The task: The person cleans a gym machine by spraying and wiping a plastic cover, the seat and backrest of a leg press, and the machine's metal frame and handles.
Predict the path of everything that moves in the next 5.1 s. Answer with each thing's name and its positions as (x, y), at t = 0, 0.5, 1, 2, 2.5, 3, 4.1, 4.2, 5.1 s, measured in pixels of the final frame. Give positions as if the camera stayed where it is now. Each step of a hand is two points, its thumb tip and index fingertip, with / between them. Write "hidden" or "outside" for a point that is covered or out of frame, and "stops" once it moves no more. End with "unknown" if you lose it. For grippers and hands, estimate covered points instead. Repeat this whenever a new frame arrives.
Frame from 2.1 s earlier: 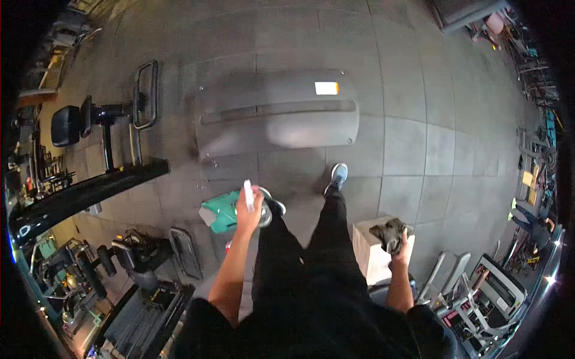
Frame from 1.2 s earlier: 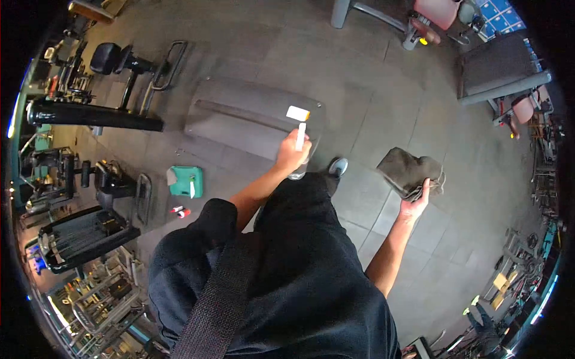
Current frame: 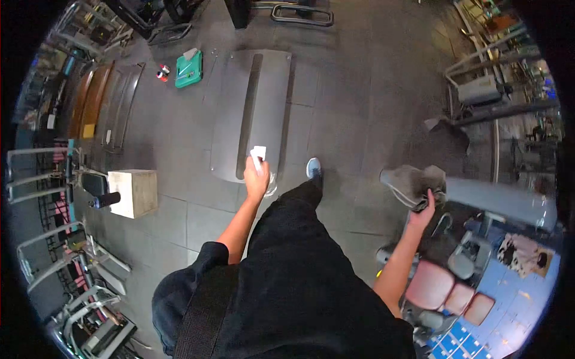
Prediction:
clear spray bottle with white trigger: (264, 175) (296, 106) (309, 99) (299, 127) (299, 119) (294, 106) (294, 157) (297, 165) (303, 176)
olive-grey cleaning cloth: (415, 185) (388, 84) (334, 31) (293, 79) (299, 74) (299, 71) (295, 76) (293, 78) (283, 87)
left hand: (264, 161)/(260, 160) (290, 95)/(285, 96) (301, 92)/(300, 97) (292, 123)/(293, 125) (294, 111)/(294, 115) (291, 98)/(291, 102) (286, 157)/(285, 158) (288, 167)/(287, 166) (319, 188)/(307, 193)
right hand: (430, 192)/(428, 186) (396, 77)/(393, 76) (334, 25)/(332, 25) (294, 76)/(291, 73) (299, 70)/(297, 67) (300, 69)/(298, 66) (294, 72)/(292, 67) (292, 74)/(289, 69) (293, 95)/(281, 91)

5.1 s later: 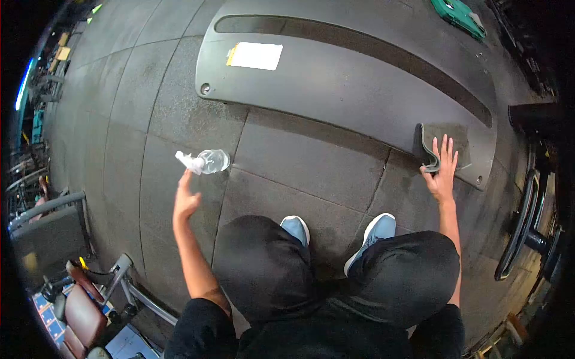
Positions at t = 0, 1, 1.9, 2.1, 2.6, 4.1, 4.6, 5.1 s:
olive-grey cleaning cloth: (442, 145) (377, 80) (471, 116) (456, 105) (485, 119) (493, 110) (483, 185) (493, 107)
long grey slotted plastic cover: (359, 58) (371, 74) (375, 72) stops
left hand: (194, 190)/(187, 165) (271, 101)/(274, 100) (262, 103)/(264, 101) (263, 102)/(265, 102) (265, 104)/(268, 103) (264, 105)/(266, 101) (267, 103)/(269, 101) (262, 104)/(263, 100)
right hand: (420, 166)/(435, 139) (354, 104)/(354, 74) (463, 110)/(469, 110) (444, 109)/(452, 97) (487, 128)/(491, 116) (489, 111)/(494, 112) (478, 188)/(488, 181) (489, 111)/(494, 107)

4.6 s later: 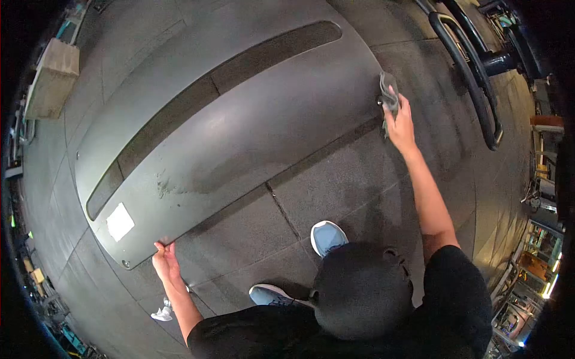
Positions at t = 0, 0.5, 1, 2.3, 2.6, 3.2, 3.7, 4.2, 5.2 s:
olive-grey cleaning cloth: (388, 97) (324, 8) (341, 33) (254, 132) (183, 203) (372, 97) (279, 135) (185, 197) (183, 190)
long grey slotted plastic cover: (211, 103) (209, 102) (205, 105) (194, 117) stops
right hand: (385, 107)/(390, 87) (323, 18)/(325, 6) (325, 44)/(329, 33) (234, 177)/(225, 148) (199, 237)/(175, 232) (383, 120)/(358, 100) (294, 170)/(261, 162) (212, 216)/(175, 211) (209, 210)/(175, 202)

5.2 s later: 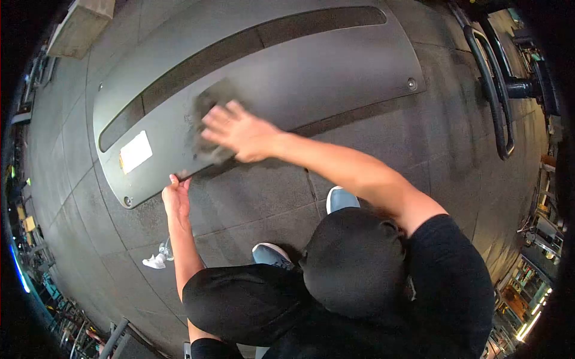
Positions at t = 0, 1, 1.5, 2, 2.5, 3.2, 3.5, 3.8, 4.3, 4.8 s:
olive-grey cleaning cloth: (217, 121) (376, 87) (263, 120) (408, 86) (407, 81) (410, 83) (376, 102) (415, 81) (364, 33) (196, 93)
long grey slotted plastic cover: (238, 61) (243, 59) (250, 57) (251, 56) (249, 55) (248, 54) (249, 57) (250, 56) (248, 57) (212, 76)
right hand: (239, 147)/(206, 131) (385, 113)/(368, 84) (283, 148)/(251, 129) (415, 108)/(409, 79) (413, 104)/(407, 75) (411, 104)/(408, 78) (385, 132)/(371, 102) (414, 103)/(415, 79) (357, 41)/(362, 24) (179, 112)/(177, 88)

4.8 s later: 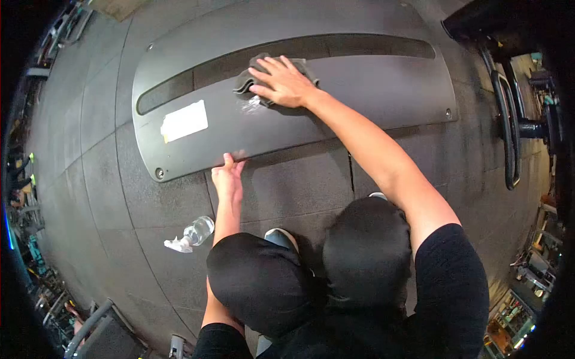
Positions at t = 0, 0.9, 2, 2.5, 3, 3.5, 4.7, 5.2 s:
olive-grey cleaning cloth: (274, 79) (371, 66) (266, 120) (234, 144) (225, 146) (159, 163) (145, 137) (146, 115)
long grey slotted plastic cover: (287, 68) (271, 73) (243, 73) (232, 80) (238, 76) (232, 77) (217, 74) (220, 70)
left hand: (226, 154)/(231, 152) (224, 155)/(226, 156) (190, 168)/(195, 162) (174, 174)/(176, 171) (150, 171)/(153, 166) (143, 175)/(157, 168) (163, 173)/(161, 167) (161, 172)/(159, 165)
right hand: (254, 91)/(253, 69) (361, 62)/(368, 53) (276, 151)/(248, 127) (264, 163)/(219, 160) (249, 166)/(209, 165) (179, 182)/(147, 178) (149, 154)/(134, 146) (143, 131)/(137, 114)

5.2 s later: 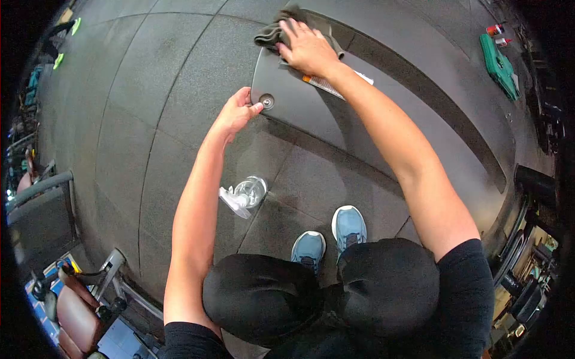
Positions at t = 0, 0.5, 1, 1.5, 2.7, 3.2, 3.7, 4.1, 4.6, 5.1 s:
olive-grey cleaning cloth: (296, 34) (428, 103) (320, 39) (385, 78) (332, 49) (439, 140) (323, 102) (404, 95) (490, 178) (498, 190)
long grey slotted plastic cover: (413, 83) (411, 86) (406, 81) (413, 89) (408, 82) (408, 92) (415, 110) (420, 112) (417, 119) (413, 120)
left hand: (262, 103)/(262, 92) (262, 105)/(263, 91) (262, 106)/(261, 89) (263, 107)/(263, 92) (261, 105)/(260, 93) (261, 103)/(259, 93) (257, 100)/(256, 91) (248, 102)/(248, 93) (246, 106)/(243, 97) (245, 108)/(240, 94)
right hand: (279, 45)/(285, 23) (422, 96)/(419, 92) (305, 34)/(308, 34) (377, 71)/(375, 62) (317, 43)/(320, 39) (440, 162)/(441, 138) (306, 126)/(301, 97) (397, 92)/(399, 88) (491, 182)/(491, 184) (499, 193)/(501, 189)

